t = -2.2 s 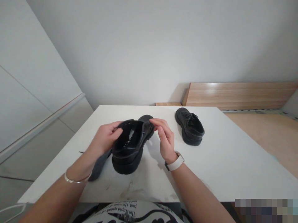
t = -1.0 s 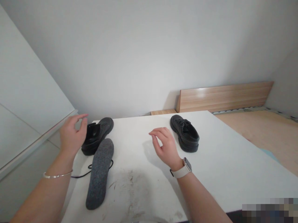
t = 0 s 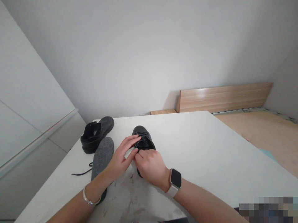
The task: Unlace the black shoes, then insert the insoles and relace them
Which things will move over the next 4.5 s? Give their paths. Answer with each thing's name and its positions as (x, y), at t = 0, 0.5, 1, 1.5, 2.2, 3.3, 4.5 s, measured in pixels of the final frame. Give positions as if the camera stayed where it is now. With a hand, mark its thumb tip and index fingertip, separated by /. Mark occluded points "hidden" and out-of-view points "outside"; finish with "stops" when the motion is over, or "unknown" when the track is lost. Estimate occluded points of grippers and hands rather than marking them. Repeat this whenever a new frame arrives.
black leather shoe: (144, 146) (143, 153) stops
left hand: (136, 148)/(141, 139) (136, 147)/(141, 140) (137, 143)/(140, 140) (137, 143)/(138, 140) (134, 141)/(133, 139) (132, 142)/(132, 142) (135, 141)/(133, 142)
right hand: (136, 157)/(137, 160) (142, 146)/(142, 147) (145, 143)/(140, 139) (141, 140)/(139, 142) (144, 140)/(144, 142) (152, 132)/(146, 137) (149, 138)/(147, 140)

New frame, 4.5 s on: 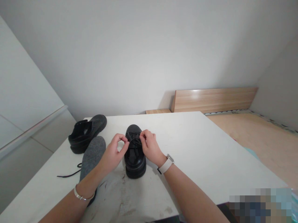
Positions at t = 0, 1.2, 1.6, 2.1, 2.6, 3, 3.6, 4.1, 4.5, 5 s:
black leather shoe: (135, 152) (135, 152) (134, 156) (134, 159) stops
left hand: (127, 141)/(126, 142) (126, 140)/(129, 137) (130, 144)/(131, 140) (129, 142)/(131, 138) (129, 142)/(131, 137) (129, 141)/(131, 137) (128, 142)/(127, 141) (123, 144)/(125, 138) (123, 141)/(125, 140) (126, 142)/(125, 141)
right hand: (142, 137)/(140, 140) (141, 138)/(138, 138) (139, 139)/(140, 140) (140, 138)/(141, 140) (139, 140)/(140, 139) (142, 136)/(143, 131) (142, 135)/(143, 140) (153, 128)/(149, 121) (152, 128)/(149, 127) (136, 143)/(134, 142)

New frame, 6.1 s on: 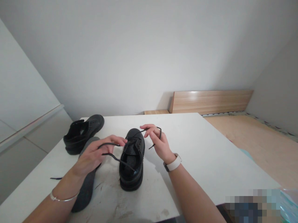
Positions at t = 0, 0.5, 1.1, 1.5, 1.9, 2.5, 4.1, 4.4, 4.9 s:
black leather shoe: (132, 160) (132, 160) (133, 160) (133, 160) (134, 160) (134, 160) (142, 167) (142, 170) (142, 170)
black shoelace: (132, 141) (128, 151) (133, 139) (111, 99) (131, 137) (96, 144) (112, 168) (95, 173) (95, 173)
left hand: (101, 147)/(114, 153) (134, 138)/(136, 138) (135, 128)/(134, 129) (110, 97)/(109, 95) (109, 149)/(106, 146) (77, 120)/(71, 130) (105, 167)/(113, 164) (111, 157)/(123, 154) (139, 154)/(142, 140)
right hand: (152, 132)/(145, 139) (198, 161)/(163, 165) (154, 127)/(153, 124) (140, 137)/(139, 138) (175, 123)/(170, 123) (146, 132)/(142, 130) (152, 147)/(143, 144) (145, 170)/(141, 149) (147, 150)/(145, 151)

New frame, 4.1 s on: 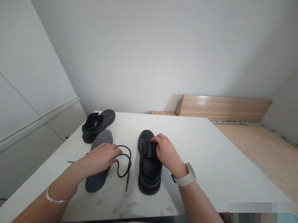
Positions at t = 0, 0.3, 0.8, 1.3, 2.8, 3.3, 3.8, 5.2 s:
black leather shoe: (149, 162) (150, 165) (151, 165) (150, 163) hidden hidden (148, 162) (118, 122)
black shoelace: (122, 160) (112, 160) stops
gray felt insole: hidden hidden hidden hidden (121, 134) (120, 151) (116, 156) (116, 156)
left hand: (115, 158)/(122, 156) (123, 149)/(134, 148) (148, 150)/(151, 137) (151, 143)/(149, 145) unknown
right hand: (160, 146)/(151, 142) (152, 166)/(150, 146) (155, 147)/(153, 148) (147, 167)/(147, 167) (104, 147)/(95, 140) (98, 185)/(112, 173) (152, 171)/(143, 170) (160, 176)/(157, 182)

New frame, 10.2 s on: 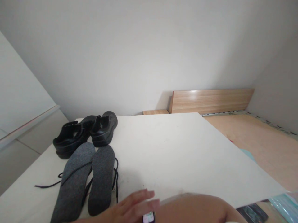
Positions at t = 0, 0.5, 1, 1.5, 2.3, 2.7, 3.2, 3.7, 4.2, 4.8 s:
black leather shoe: (104, 129) (106, 129) (108, 126) (129, 129) (135, 143) (152, 161) (154, 164) (149, 175) (149, 175) (151, 180)
black shoelace: (89, 177) (89, 177) (89, 177) (91, 183) (92, 169) (103, 177) stops
gray felt insole: (102, 178) (102, 178) (103, 172) (113, 174) (171, 163) (177, 170) (185, 166) (146, 163) (119, 149) (152, 158)

